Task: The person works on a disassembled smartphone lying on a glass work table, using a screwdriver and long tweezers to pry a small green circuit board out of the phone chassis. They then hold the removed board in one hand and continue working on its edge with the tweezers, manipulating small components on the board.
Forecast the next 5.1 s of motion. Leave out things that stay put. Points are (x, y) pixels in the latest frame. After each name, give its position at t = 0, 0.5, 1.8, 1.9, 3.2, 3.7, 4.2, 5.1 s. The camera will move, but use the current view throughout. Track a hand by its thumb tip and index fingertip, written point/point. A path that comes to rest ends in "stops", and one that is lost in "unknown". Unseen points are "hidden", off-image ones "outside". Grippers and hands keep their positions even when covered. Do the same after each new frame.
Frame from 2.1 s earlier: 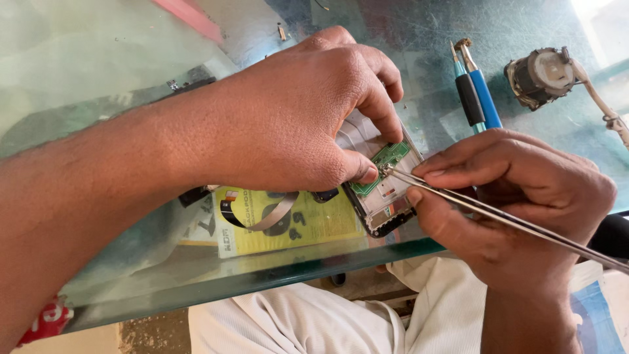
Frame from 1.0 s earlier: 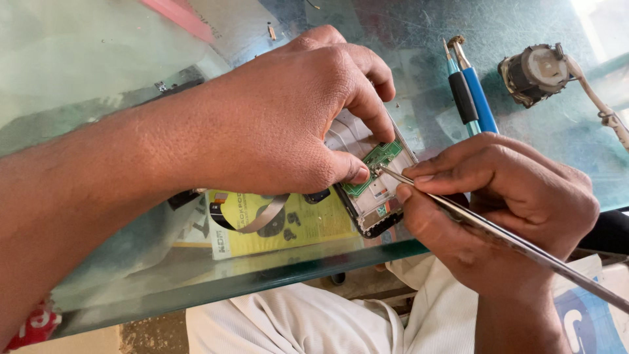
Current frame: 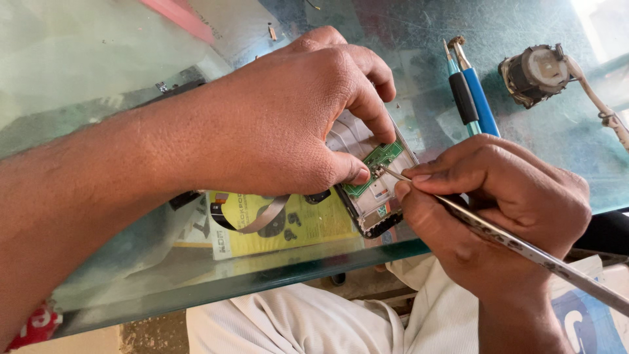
long metal tweezers: (506, 239) (500, 257) (503, 261) (508, 262) (533, 274) (528, 275) (545, 268) (538, 255)
small green circuit board: (374, 165) (374, 166) (375, 168) (377, 168) (389, 174) stops
left hand: (356, 174)/(385, 144) (353, 174)/(385, 144) (353, 173)/(386, 143) (355, 173)/(388, 143) (349, 195)/(400, 147) stops
right hand: (403, 174)/(428, 178) (396, 185)/(425, 181) (395, 193)/(424, 188) (397, 191)/(427, 186) (407, 197)/(437, 196) (407, 199)/(436, 194) (420, 192)/(454, 187) (414, 189)/(439, 185)

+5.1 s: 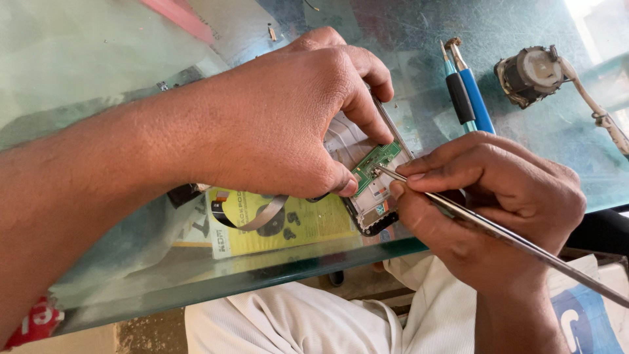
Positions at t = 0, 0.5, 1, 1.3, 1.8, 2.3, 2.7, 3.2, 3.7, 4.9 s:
long metal tweezers: (505, 234) (502, 229) (517, 228) (518, 235) (521, 228) (530, 221) (524, 226) (521, 228) (527, 224) (529, 230)
small green circuit board: (374, 165) (372, 164) (375, 164) (375, 166) (376, 169) (376, 170) (375, 170) (374, 171) (374, 174) (376, 179)
left hand: (339, 188)/(384, 143) (338, 189)/(388, 145) (342, 190)/(391, 145) (341, 193)/(393, 149) (339, 195)/(392, 151) (339, 195)/(392, 151) (339, 196)/(391, 153) (339, 198)/(392, 154) (339, 199)/(388, 153) (338, 205)/(391, 158)
right hand: (399, 178)/(420, 174) (402, 176)/(420, 175) (409, 170)/(429, 172) (407, 176)/(427, 178) (409, 172)/(431, 177) (414, 170)/(434, 174) (409, 175)/(430, 175) (408, 178)/(428, 178) (411, 177)/(432, 178) (413, 185)/(434, 189)

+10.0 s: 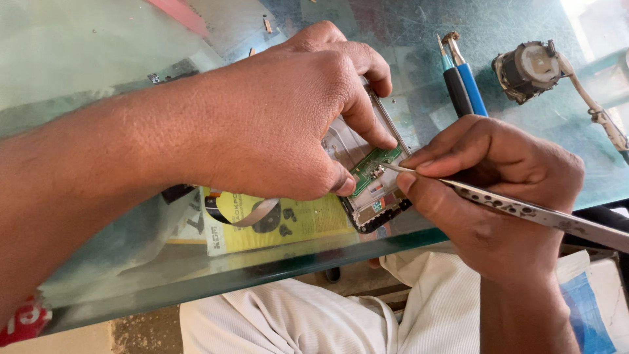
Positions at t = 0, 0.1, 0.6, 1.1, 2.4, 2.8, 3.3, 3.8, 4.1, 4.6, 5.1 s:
long metal tweezers: (511, 207) (510, 208) (509, 207) (510, 210) (511, 225) (509, 230) (537, 198) (572, 186) (530, 221) (526, 227) (538, 215)
small green circuit board: (374, 167) (374, 167) (374, 167) (374, 169) (373, 170) (374, 169) (375, 169) (386, 168) (380, 165) (383, 167) (377, 164)
left hand: (338, 191)/(386, 149) (338, 191)/(386, 149) (339, 191)/(387, 150) (340, 194)/(388, 150) (338, 193)/(385, 150) (340, 190)/(384, 149) (340, 192)/(390, 154) (353, 190)/(403, 148) (348, 193)/(396, 142) (351, 202)/(400, 142) (345, 192)/(396, 142)
right hand: (408, 168)/(428, 168) (409, 170)/(426, 171) (405, 169)/(425, 170) (407, 173)/(428, 171) (408, 172)/(430, 174) (405, 182)/(425, 185) (453, 149)/(469, 159) (549, 152)/(526, 138) (459, 182)/(483, 169) (450, 186)/(477, 194) (441, 197)/(470, 173)

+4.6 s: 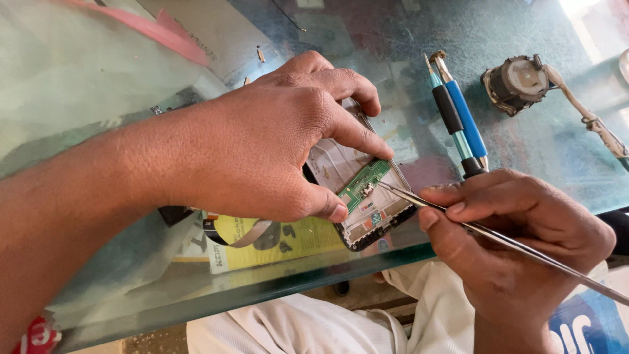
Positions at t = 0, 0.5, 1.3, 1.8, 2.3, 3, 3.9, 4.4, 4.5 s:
long metal tweezers: (506, 241) (513, 230) (518, 219) outside (552, 236) (518, 216) (486, 202) (475, 192) (476, 195)
small green circuit board: (363, 184) (357, 182) (352, 176) (354, 173) (353, 176) (354, 169) (350, 164) stops
left hand: (333, 220)/(380, 159) (326, 210)/(375, 159) (330, 223)/(336, 165) (337, 215)/(342, 158) (326, 194)/(332, 167) (326, 177)/(337, 161) (318, 168)/(328, 158) (315, 164)/(322, 157) (315, 164)/(323, 157)
right hand: (431, 201)/(457, 209) (420, 213)/(445, 189) (420, 205)/(441, 171) outside (442, 192)/(473, 151) (419, 197)/(434, 173) (409, 181)/(413, 172) (402, 178)/(413, 166) (403, 178)/(415, 164)

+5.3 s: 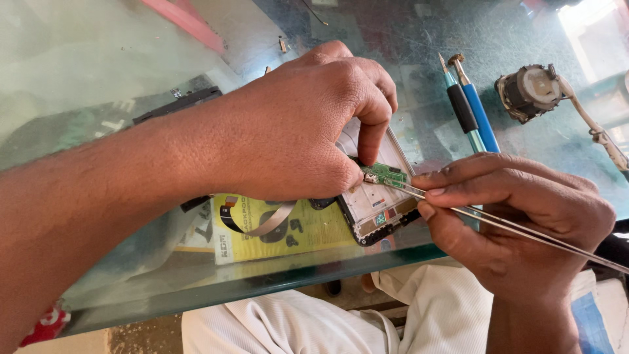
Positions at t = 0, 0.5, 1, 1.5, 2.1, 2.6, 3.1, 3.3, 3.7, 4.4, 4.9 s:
long metal tweezers: (509, 225) (505, 224) (505, 227) (504, 251) (501, 244) (499, 236) (497, 230) (501, 234) (499, 231) (497, 204) (501, 206)
small green circuit board: (374, 172) (374, 172) (371, 173) (369, 175) (366, 177) (365, 177) (364, 177) (363, 177) (363, 177) (355, 171) (355, 171)
left hand: (342, 175)/(350, 166) (342, 176)/(350, 167) (339, 175)/(347, 168) (339, 178)/(346, 174) (334, 176)/(344, 175) (334, 178)/(341, 177) (330, 178)/(340, 177) (331, 177)/(340, 175) (331, 175)/(341, 176) (358, 66)/(374, 64) (381, 33)/(330, 80)
right hand: (429, 200)/(440, 182) (427, 201)/(440, 182) (421, 200)/(434, 185) (413, 197)/(429, 194) (413, 203)/(430, 193) (419, 200)/(431, 195) (413, 197)/(432, 190) (416, 198)/(430, 190) (415, 198)/(431, 190) (432, 194)/(467, 168) (442, 198)/(482, 175)

